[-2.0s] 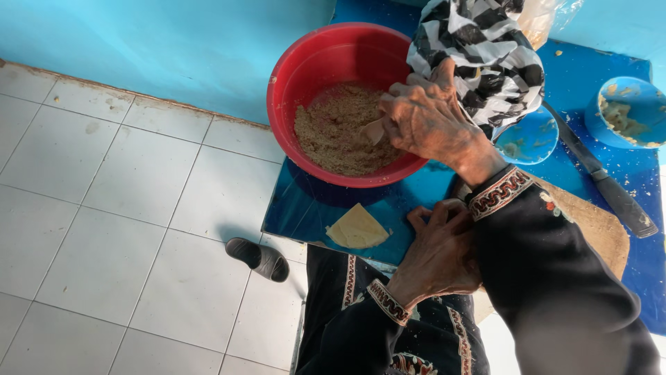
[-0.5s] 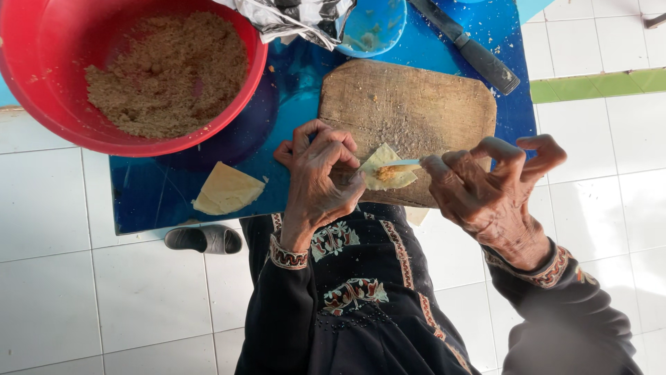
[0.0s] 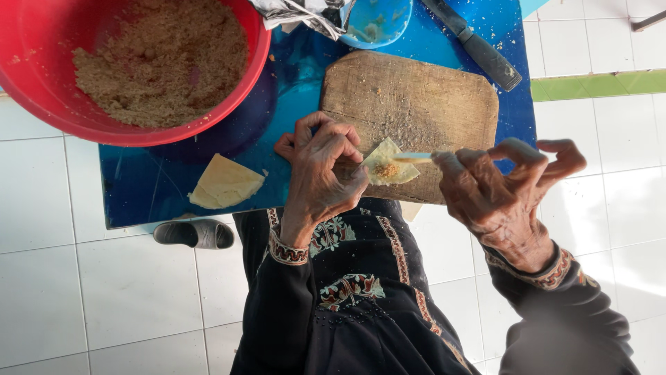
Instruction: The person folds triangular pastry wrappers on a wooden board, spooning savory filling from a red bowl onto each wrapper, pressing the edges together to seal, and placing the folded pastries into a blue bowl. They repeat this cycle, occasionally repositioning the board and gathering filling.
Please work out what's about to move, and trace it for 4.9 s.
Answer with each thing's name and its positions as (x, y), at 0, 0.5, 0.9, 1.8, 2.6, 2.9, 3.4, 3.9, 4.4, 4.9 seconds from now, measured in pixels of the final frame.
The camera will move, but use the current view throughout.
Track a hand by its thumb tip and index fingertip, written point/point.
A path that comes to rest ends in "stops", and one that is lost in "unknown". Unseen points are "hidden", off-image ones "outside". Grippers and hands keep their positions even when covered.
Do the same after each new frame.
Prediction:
white plastic soup spoon: (408, 158) (219, 43) (181, 76) stops
triangular pastry wrapper: (388, 166) (390, 162) (390, 156) (381, 163) (379, 162) (378, 159) (380, 153) (380, 150) stops
left hand: (362, 170)/(355, 165) (364, 167)/(356, 160) (360, 165)/(355, 154) (353, 178)/(349, 172) (368, 180)/(369, 167) (368, 189)/(370, 176) (373, 178)/(370, 165) (370, 168)/(371, 159) (374, 173)/(378, 162) (371, 167)/(376, 153)
right hand: (442, 167)/(443, 158) (321, 12)/(258, 26) (415, 170)/(419, 150) (400, 183)/(414, 164) (389, 184)/(394, 164) (386, 190)/(389, 169) (376, 189)/(386, 160) (385, 169)/(388, 158) (386, 167)/(388, 153) (379, 164)/(382, 148)

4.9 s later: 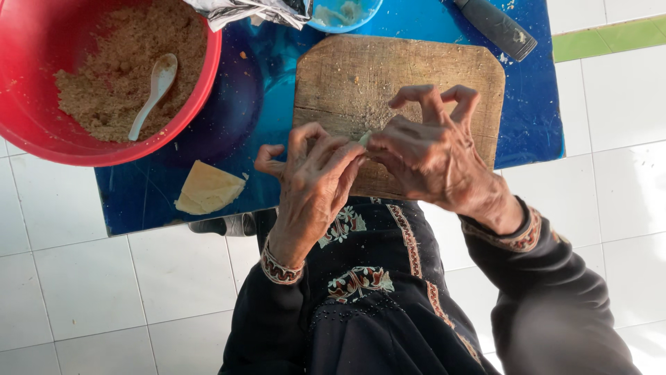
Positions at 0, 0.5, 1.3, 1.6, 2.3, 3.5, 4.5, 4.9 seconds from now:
triangular pastry wrapper: (365, 141) (368, 136) (360, 131) (359, 116) (362, 93) (325, 172) hidden hidden
left hand: (360, 163)/(362, 149) (359, 158)/(360, 143) (343, 148)/(329, 105) (321, 144)/(289, 105) (323, 143)/(283, 104) (282, 132)/(269, 111) (211, 191)/(180, 178) (208, 188)/(177, 174)
right hand: (370, 160)/(371, 143) (374, 157)/(377, 138) (379, 152)/(373, 127) (360, 147)/(369, 97) (377, 115)/(374, 82) (333, 186)/(315, 160) (314, 216)/(310, 210) (223, 196)/(207, 189)

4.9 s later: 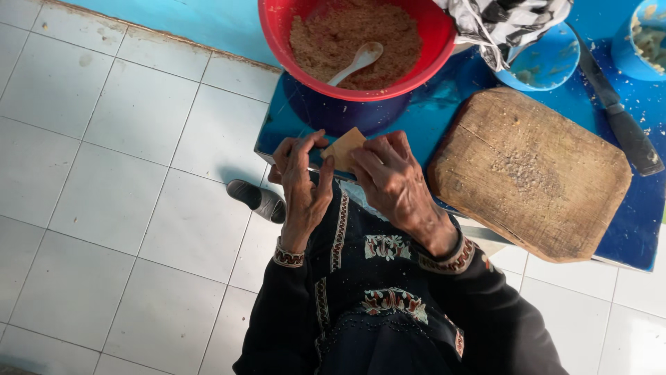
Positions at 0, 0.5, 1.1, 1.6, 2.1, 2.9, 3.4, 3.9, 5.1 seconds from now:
triangular pastry wrapper: (344, 149) (374, 138) (474, 197) (506, 189) (500, 194) (498, 194) (500, 193) (500, 195) (493, 197)
left hand: (336, 158)/(323, 135) (337, 163)/(325, 134) (345, 170)/(327, 144) (487, 215)/(495, 194) (482, 217)/(480, 194) (484, 217)/(479, 195) (486, 215)/(480, 195) (484, 217)/(480, 196) (476, 212)/(479, 194)
right hand: (356, 168)/(353, 157) (390, 132)/(381, 132) (488, 206)/(485, 196) (487, 228)/(515, 197) (519, 110)/(520, 92) (506, 118)/(519, 97) (510, 124)/(533, 94) (513, 118)/(532, 104) (490, 210)/(505, 181)

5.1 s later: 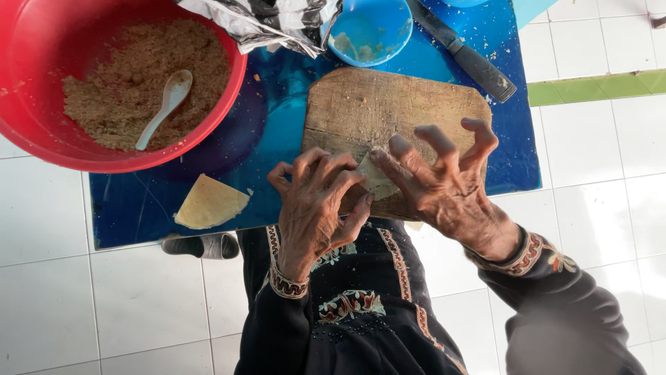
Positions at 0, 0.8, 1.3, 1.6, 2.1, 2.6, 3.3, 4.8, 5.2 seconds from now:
white plastic soup spoon: (168, 105) (168, 105) (168, 105) (168, 105) (168, 105) (168, 105) (119, 46) (421, 149) (405, 175)
left hand: (367, 199)/(360, 181) (369, 200)/(360, 183) (370, 200)/(358, 182) (372, 199)/(360, 179) (368, 190)/(357, 173) (371, 191)/(358, 171) (389, 205)/(364, 166) (370, 191)/(362, 166) (369, 192)/(357, 167)
right hand: (381, 189)/(381, 157) (394, 196)/(379, 169) (387, 176)/(393, 156) (406, 177)/(393, 167) (367, 159)/(341, 139) (217, 76)/(223, 61) (140, 30)/(127, 29) (437, 146)/(433, 139) (422, 182)/(422, 176)

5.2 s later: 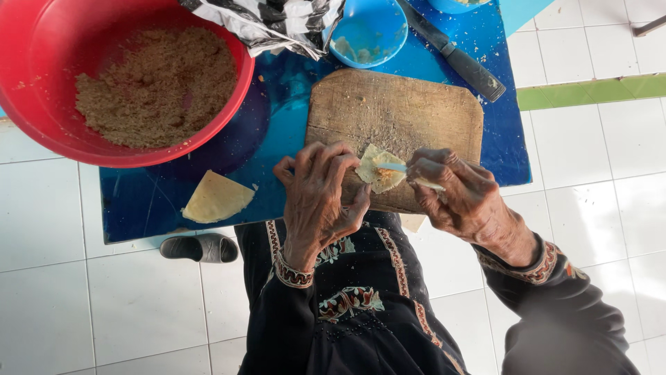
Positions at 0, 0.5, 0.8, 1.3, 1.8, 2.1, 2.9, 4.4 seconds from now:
white plastic soup spoon: (401, 171) (384, 103) (353, 123) (416, 183) (420, 177) (378, 133) (208, 95) (208, 95)
left hand: (367, 188)/(355, 163) (368, 179)/(357, 165) (365, 176)/(359, 161) (365, 179)/(358, 165) (364, 181)/(357, 165) (362, 182)/(352, 160) (360, 184)/(357, 168) (356, 175)/(351, 157)
right hand: (417, 177)/(417, 170) (396, 104)/(396, 96) (377, 113)/(372, 109) (439, 187)/(441, 179) (442, 181)/(445, 174) (411, 131)/(399, 124) (411, 166)/(412, 155) (392, 182)/(402, 164)

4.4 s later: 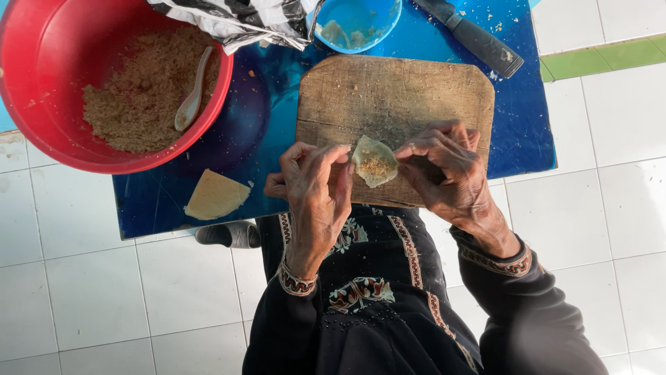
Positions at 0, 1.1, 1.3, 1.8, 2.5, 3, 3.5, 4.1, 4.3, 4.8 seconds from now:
triangular pastry wrapper: (375, 162) (377, 163) (375, 162) (371, 159) (370, 151) (369, 148) (370, 147) (365, 144) stops
left hand: (354, 167)/(346, 149) (365, 176)/(366, 164) (366, 180)/(365, 167) (366, 185)/(368, 170) (366, 183)/(367, 164) (363, 169)/(367, 157) (364, 170)/(365, 156) (368, 163)/(368, 147) (366, 161)/(367, 145) (360, 161)/(366, 144)
right hand: (394, 172)/(402, 154) (395, 173)/(395, 155) (389, 174)/(388, 156) (376, 182)/(379, 162) (375, 182)/(376, 159) (378, 173)/(378, 156) (379, 176)/(381, 153) (379, 162)/(375, 144) (373, 166)/(375, 144) (378, 159)/(378, 142)

